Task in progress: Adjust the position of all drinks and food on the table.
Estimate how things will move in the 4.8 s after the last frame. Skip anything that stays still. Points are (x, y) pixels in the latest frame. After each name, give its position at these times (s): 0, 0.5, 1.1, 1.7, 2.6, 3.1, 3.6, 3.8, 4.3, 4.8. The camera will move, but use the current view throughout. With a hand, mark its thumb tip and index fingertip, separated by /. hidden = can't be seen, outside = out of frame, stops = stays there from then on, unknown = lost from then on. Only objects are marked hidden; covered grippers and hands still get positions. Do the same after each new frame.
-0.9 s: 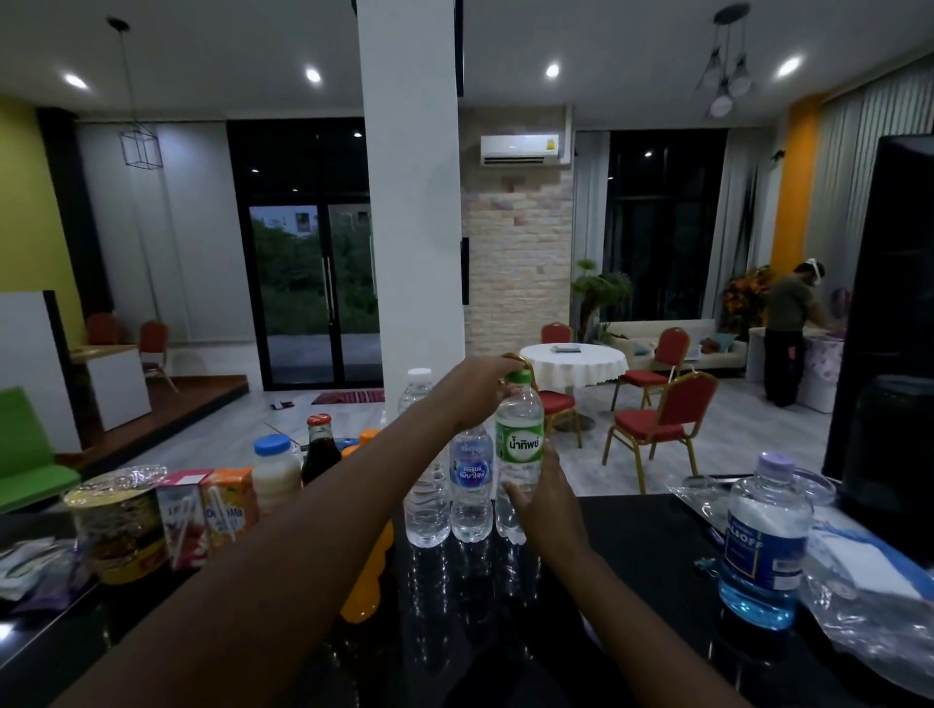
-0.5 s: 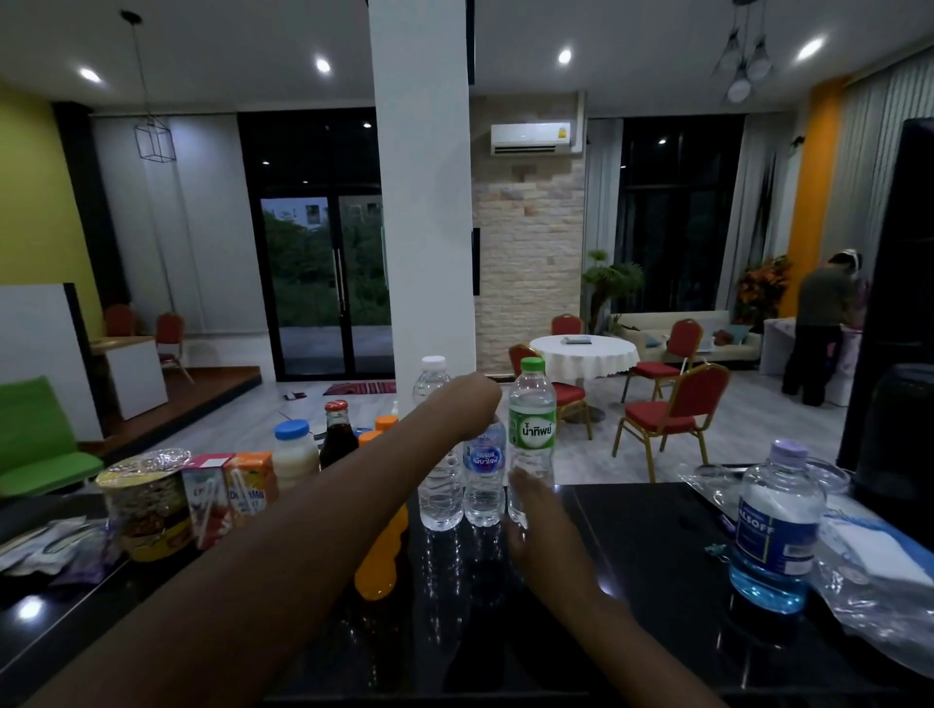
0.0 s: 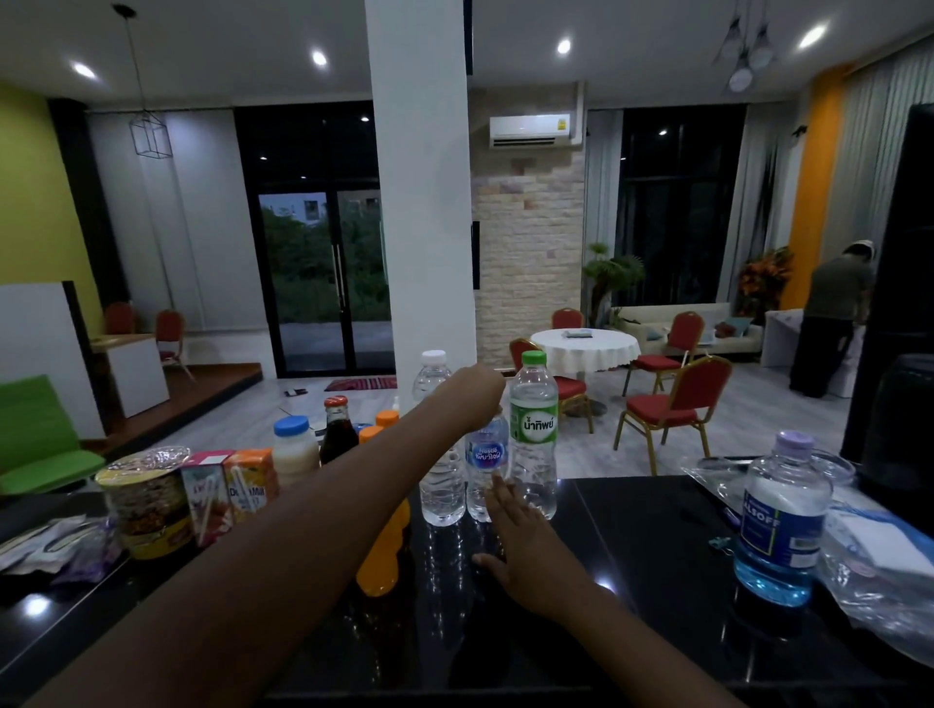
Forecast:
white-capped Singha water bottle: (441, 461) (441, 461) (436, 437) stops
orange juice bottle: (388, 418) (388, 418) (388, 418) (388, 418) (365, 441) (378, 438) (385, 436) stops
Coca-Cola bottle: (339, 438) (339, 438) (339, 438) (339, 438) (339, 438) (339, 438) (339, 438) (339, 438) (330, 473) (337, 469)
left hand: (496, 405)/(489, 399) (503, 410)/(499, 390) (449, 366)/(448, 351) (447, 367)/(446, 342) (398, 416)/(397, 402) (385, 439)/(388, 421) (387, 438)/(387, 419) (369, 435)/(374, 413) (329, 392)/(331, 370) (342, 407)/(350, 400)
right hand: (473, 551)/(487, 479) (470, 552)/(483, 478) (424, 537)/(435, 460) (424, 530)/(439, 456) (344, 554)/(375, 506) (338, 555)/(369, 511) (346, 553)/(374, 502) (345, 558)/(372, 514) (290, 535)/(303, 463) (260, 570)/(278, 495)

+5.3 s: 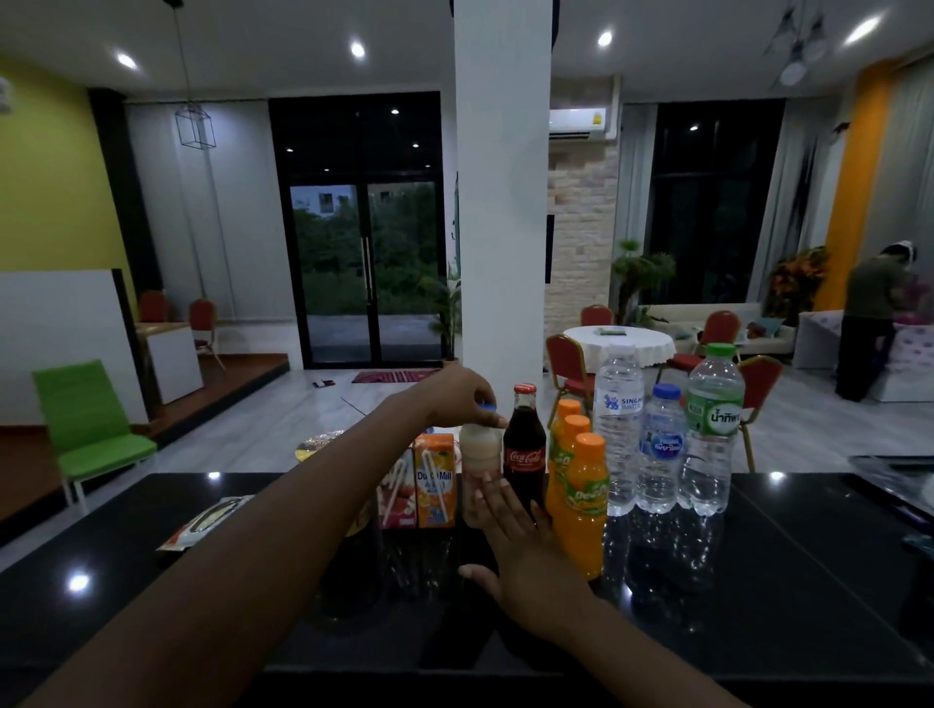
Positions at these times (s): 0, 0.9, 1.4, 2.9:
red and pink drink carton: (397, 492) (394, 485) (387, 485) (365, 487)
white snack packet: (204, 524) hidden hidden (276, 518)
left hand: (504, 422)/(488, 408) (393, 462)/(393, 438) (388, 456)/(399, 439) (233, 534)/(252, 494)
right hand: (460, 563)/(478, 483) (412, 524)/(425, 444) (419, 504)/(424, 432) (240, 602)/(256, 522)

